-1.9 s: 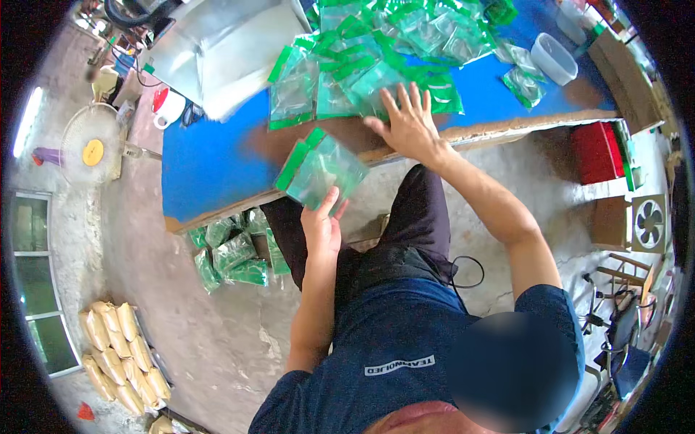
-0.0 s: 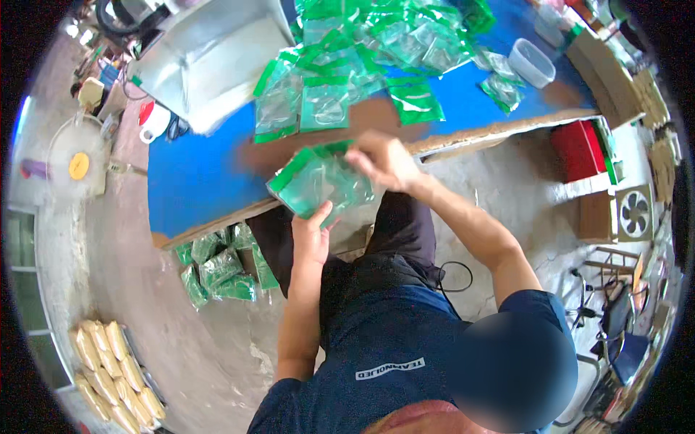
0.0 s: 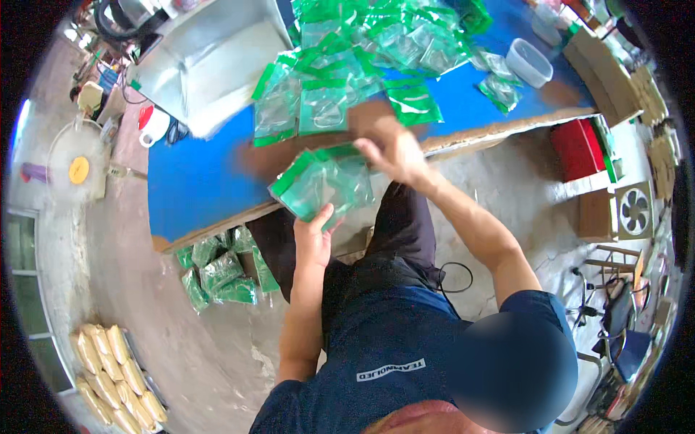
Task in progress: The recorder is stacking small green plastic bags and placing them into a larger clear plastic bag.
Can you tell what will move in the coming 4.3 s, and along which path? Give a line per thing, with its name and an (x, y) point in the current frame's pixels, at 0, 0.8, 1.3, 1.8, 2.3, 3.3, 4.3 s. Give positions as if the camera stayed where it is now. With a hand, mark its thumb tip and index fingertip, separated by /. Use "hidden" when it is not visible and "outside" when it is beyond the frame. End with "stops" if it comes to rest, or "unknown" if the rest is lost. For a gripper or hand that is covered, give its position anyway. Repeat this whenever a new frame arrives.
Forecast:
stack of small green plastic bags: (317, 184) (284, 206) (281, 210) (258, 216) (256, 213) (255, 225) (279, 198)
small green plastic bag: (276, 116) (276, 116) (264, 126) (257, 201) hidden hidden hidden
small green plastic bag: hidden hidden (277, 86) (277, 86) (255, 145) hidden hidden
left hand: (330, 208)/(321, 192) (296, 228)/(283, 207) (297, 229)/(289, 214) (276, 225)/(266, 210) (267, 231)/(262, 214) (266, 245)/(255, 228) (276, 230)/(278, 213)
right hand: (362, 146)/(368, 137) (328, 143)/(328, 112) (283, 127)/(281, 121) (267, 172)/(268, 165) (291, 159)/(282, 139) (274, 173)/(268, 148) (335, 69)/(339, 43)

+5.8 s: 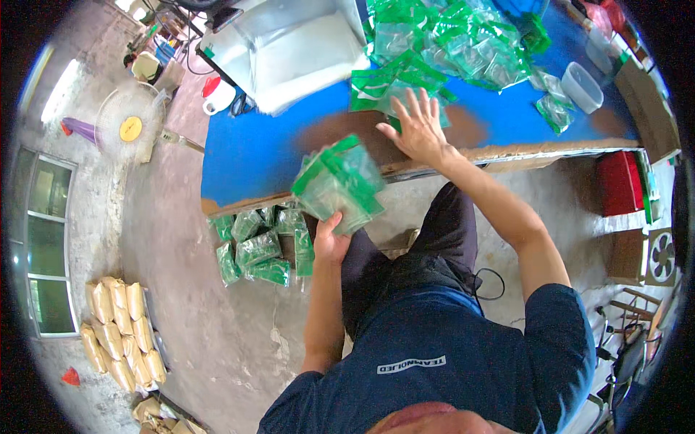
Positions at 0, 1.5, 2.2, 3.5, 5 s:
stack of small green plastic bags: (339, 187) (335, 191) (341, 188) (334, 105) (378, 98)
left hand: (339, 215)/(337, 193) (327, 218)/(334, 199) (340, 218)/(340, 197) (339, 141)/(336, 123) (436, 155)/(437, 138)
right hand: (387, 122)/(398, 98) (375, 141)/(378, 141) (387, 191)/(373, 169) (385, 153)/(399, 94) (376, 135)/(394, 94)

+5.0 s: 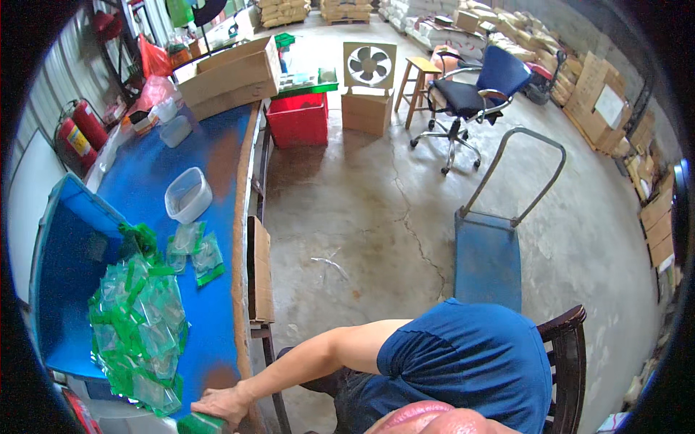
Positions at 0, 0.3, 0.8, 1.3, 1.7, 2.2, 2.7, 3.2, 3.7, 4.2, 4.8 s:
stack of small green plastic bags: (202, 424) outside outside outside outside outside outside outside outside outside outside
small green plastic bag: hidden hidden hidden hidden hidden (202, 428) outside outside hidden hidden hidden
small green plastic bag: hidden hidden hidden hidden hidden hidden hidden hidden outside outside (299, 417)
left hand: (251, 381)/(236, 375) (249, 390)/(235, 384) outside outside outside outside outside outside outside outside outside
right hand: (235, 432)/(198, 412) (256, 431)/(219, 416) (156, 331)/(136, 300) (205, 395)/(176, 374) (248, 433)/(217, 422) (220, 433)/(204, 431) outside outside outside outside (299, 409)/(301, 403)

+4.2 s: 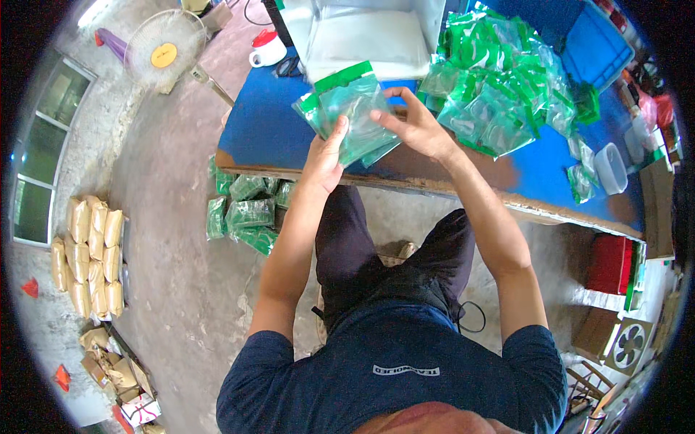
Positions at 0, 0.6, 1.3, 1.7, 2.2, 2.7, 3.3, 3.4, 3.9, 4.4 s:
stack of small green plastic bags: (347, 114) (323, 123) (354, 148) (382, 152) (396, 157) (373, 115) (374, 113) (380, 121) (407, 107) (390, 134)
small green plastic bag: (356, 109) (431, 226) hidden hidden hidden hidden hidden hidden hidden hidden
left hand: (342, 117)/(350, 112) (301, 136)/(321, 117) (333, 151)/(346, 141) (367, 151)/(376, 146) (383, 157)/(393, 151) (386, 151)/(390, 131) (375, 131)/(360, 85) (375, 124)/(357, 80) (381, 130)/(338, 101) (385, 164)/(356, 100)
right hand: (372, 114)/(379, 100) (445, 232)/(442, 232) (486, 127)/(500, 130) (490, 137)/(499, 141) (524, 102)/(525, 90) (403, 152)/(427, 89) (377, 155)/(397, 108) (386, 145)/(412, 103) (399, 130)/(425, 98) (395, 155)/(410, 111)

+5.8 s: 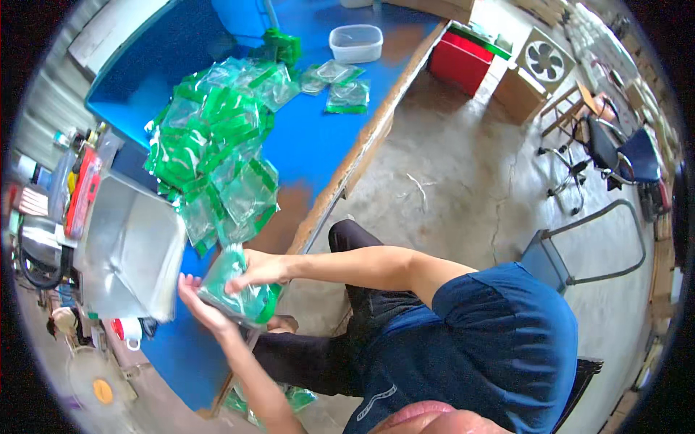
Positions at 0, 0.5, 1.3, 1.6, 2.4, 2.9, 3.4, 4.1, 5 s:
stack of small green plastic bags: (240, 288) (240, 291) (242, 289) (251, 320) (260, 296) (248, 284) (268, 295) (247, 314) (252, 321)
large clear plastic bag: hidden (166, 262) (162, 281) (197, 292) (208, 336) (207, 324) (236, 330) (264, 319) (265, 303)
left hand: (182, 287)/(183, 278) (152, 266)/(154, 274) (129, 269)/(126, 278) (172, 290)/(175, 308) (192, 284)/(199, 306) (212, 281)/(215, 303) (215, 278)/(218, 300) (223, 257)/(223, 233) (213, 352)/(224, 318)
right hand: (230, 295)/(218, 281) (227, 283)/(220, 284) (232, 277)/(225, 272) (243, 325)/(234, 303) (240, 293)/(237, 288) (227, 281)/(227, 273) (250, 302)/(249, 292) (224, 320)/(214, 291) (207, 294)/(228, 313)

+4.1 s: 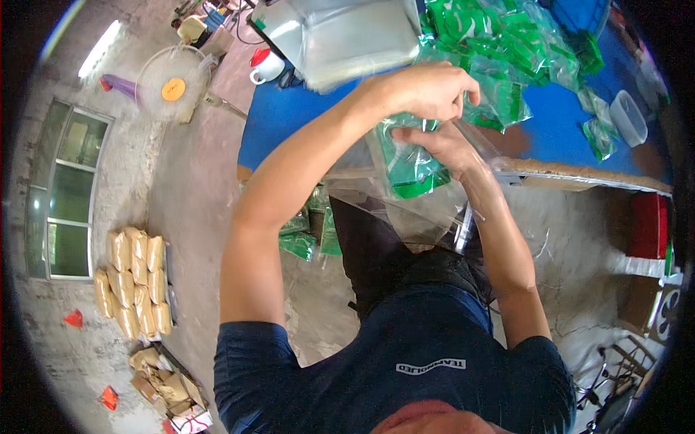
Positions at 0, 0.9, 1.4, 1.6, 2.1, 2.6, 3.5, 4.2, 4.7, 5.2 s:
stack of small green plastic bags: (410, 155) (396, 164) (398, 145) (399, 147) (392, 158) (385, 145) (374, 140) (377, 136) (381, 135) (373, 144)
large clear plastic bag: (418, 174) (421, 166) (430, 159) (420, 156) (415, 179) (399, 165) (387, 170) (392, 165) (390, 164) (390, 170)
left hand: (455, 105)/(470, 94) (340, 145)/(375, 137) (356, 137)/(368, 134) (366, 148)/(372, 140) (349, 161)/(357, 155) (339, 155)/(351, 150) (340, 143)/(342, 139) (328, 138)/(333, 132) (392, 124)/(401, 106) (287, 186)/(279, 177)
right hand: (397, 136)/(403, 113) (393, 109)/(380, 138) (457, 124)/(409, 119) (451, 115)/(404, 119) (437, 133)/(415, 138) (415, 125)/(390, 139) (391, 176)/(384, 167) (397, 155)/(390, 152) (398, 164)/(392, 155) (490, 203)/(488, 179)

